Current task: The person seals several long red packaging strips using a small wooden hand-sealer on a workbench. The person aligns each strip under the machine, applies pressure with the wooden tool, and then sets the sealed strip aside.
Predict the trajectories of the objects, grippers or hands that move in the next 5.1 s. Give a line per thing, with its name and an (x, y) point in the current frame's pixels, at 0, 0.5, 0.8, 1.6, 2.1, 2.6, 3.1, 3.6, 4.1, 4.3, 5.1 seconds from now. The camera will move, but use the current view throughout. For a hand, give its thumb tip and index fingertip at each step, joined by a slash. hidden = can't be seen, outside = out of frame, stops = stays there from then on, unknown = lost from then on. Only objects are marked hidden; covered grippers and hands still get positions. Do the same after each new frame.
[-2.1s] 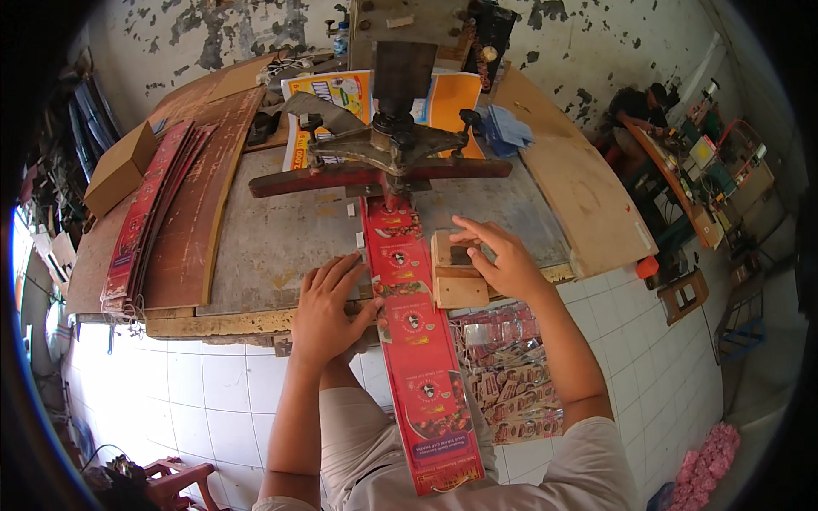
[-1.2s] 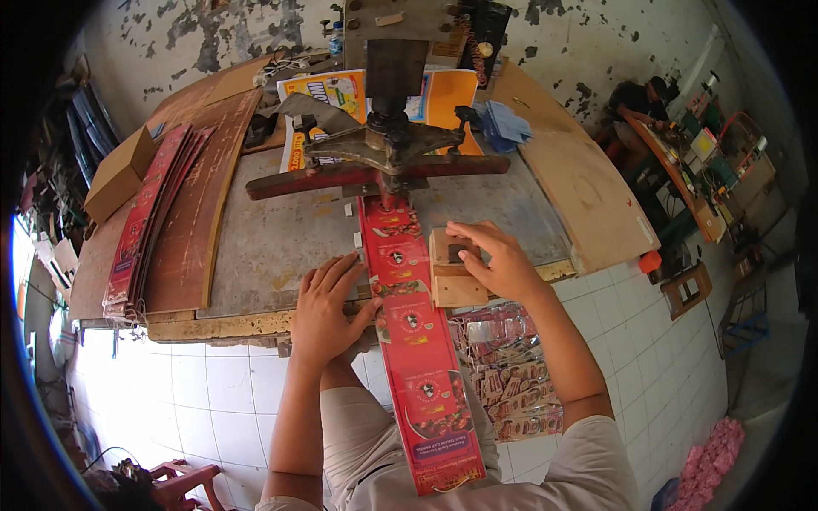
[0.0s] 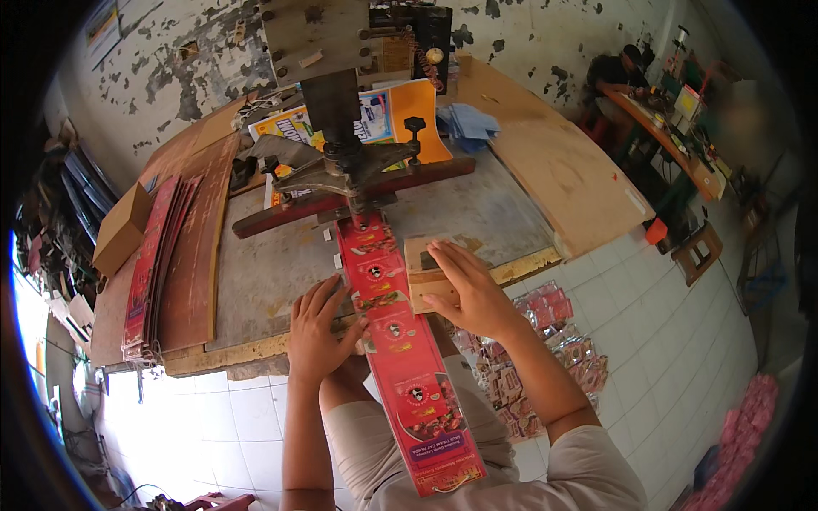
small wooden block sealing tool: (432, 273) (432, 273) (433, 272) (392, 289) (363, 234) (363, 238) (361, 236) (361, 235) (406, 285) (501, 227) (534, 216)
left hand: (364, 323)/(346, 287) (364, 325)/(345, 288) (367, 324)/(347, 287) (370, 324)/(355, 291) (372, 324)/(356, 291) (372, 327)/(356, 293) (374, 327)/(358, 292) (374, 326)/(357, 293) (361, 343)/(346, 318) (359, 348)/(344, 325) (359, 349)/(345, 328)
right hand: (427, 299)/(434, 246) (426, 299)/(432, 247) (429, 296)/(432, 247) (419, 332)/(402, 302) (372, 264)/(363, 237) (375, 266)/(366, 243) (378, 264)/(372, 242) (377, 262)/(375, 240) (432, 324)/(428, 300) (506, 261)/(512, 241) (481, 295)/(480, 268)

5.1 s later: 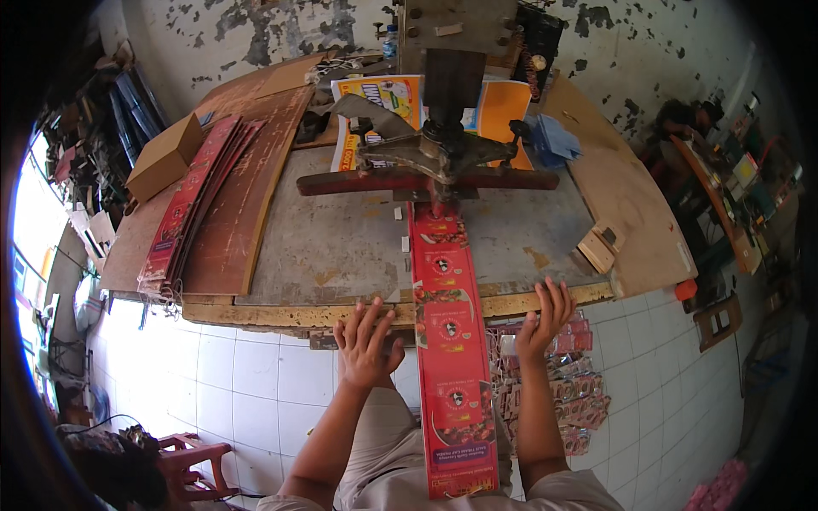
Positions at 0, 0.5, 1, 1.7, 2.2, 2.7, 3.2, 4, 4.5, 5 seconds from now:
long red printed packaging strip: (451, 340) (451, 340) (451, 340) (455, 336) (456, 333) (450, 303) (448, 299) stops
left hand: (397, 336)/(389, 311) (397, 335)/(390, 312) (399, 336)/(391, 311) (428, 350)/(425, 319) (427, 337)/(427, 304) (426, 323)/(420, 284) (417, 322)/(417, 282) (419, 315)/(416, 276) stops
right hand: (532, 311)/(536, 284) (532, 314)/(538, 288) (514, 352)/(521, 325) (483, 389)/(496, 346) (483, 372)/(493, 334) (492, 300)/(501, 279) (468, 297)/(471, 269) (467, 291)/(470, 263) unknown

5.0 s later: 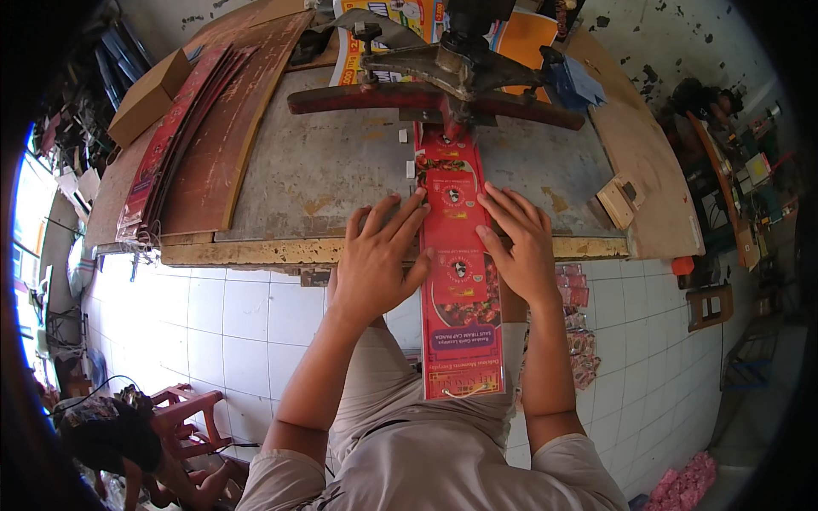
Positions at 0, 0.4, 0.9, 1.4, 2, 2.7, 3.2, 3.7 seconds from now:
small wooden block sealing tool: (620, 201) (620, 201) (618, 198) (529, 209) stops

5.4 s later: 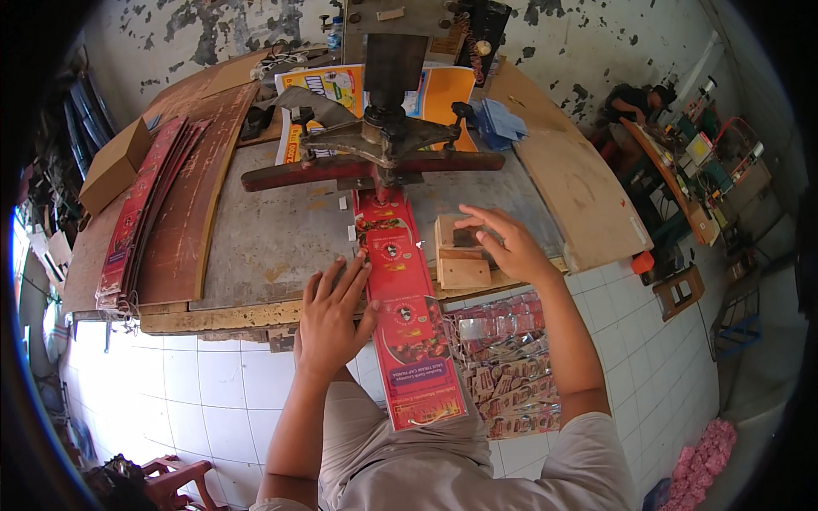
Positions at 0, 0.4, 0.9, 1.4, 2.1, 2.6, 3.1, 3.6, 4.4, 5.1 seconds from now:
small wooden block sealing tool: (461, 250) (461, 250) (461, 250) (461, 250) (463, 250) (394, 238) (383, 212) (383, 211) (383, 212) (522, 225)
left hand: (370, 305)/(365, 265) (370, 305)/(365, 265) (368, 306)/(365, 266) (369, 303)/(364, 266) (372, 305)/(367, 265) (373, 302)/(367, 264) (373, 303)/(367, 265) (372, 306)/(367, 267) (374, 306)/(366, 267) (361, 323)/(356, 295)
right hand: (479, 236)/(463, 205) (477, 237)/(462, 208) (469, 287)/(467, 265) (482, 272)/(495, 227) (471, 293)/(468, 269) (410, 277)/(403, 250) (394, 239)/(388, 216) (394, 243)/(390, 217) (392, 241)/(393, 216) (523, 256)/(530, 239)

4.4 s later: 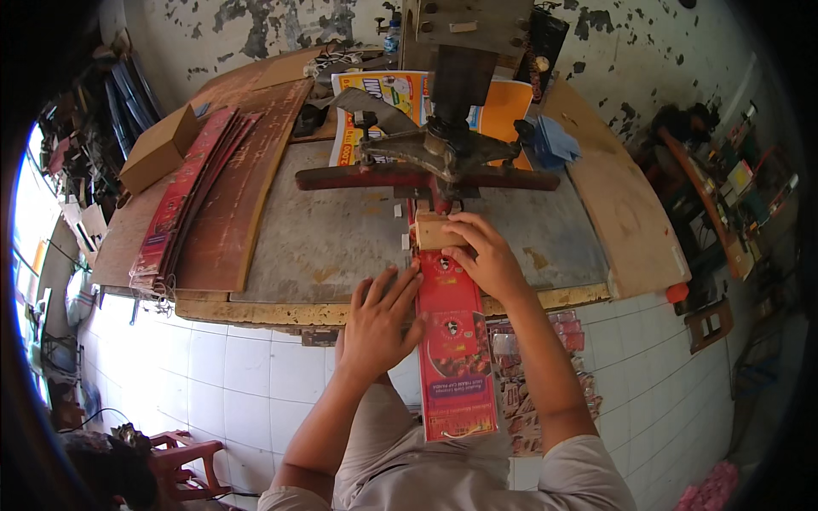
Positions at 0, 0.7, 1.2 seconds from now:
small wooden block sealing tool: (438, 224) (572, 249) (595, 250)
left hand: (420, 316)/(416, 276) (404, 331)/(402, 302) (402, 330)/(403, 304)
right hand: (445, 253)/(448, 228) (569, 279)/(578, 263) (534, 300)/(532, 278)

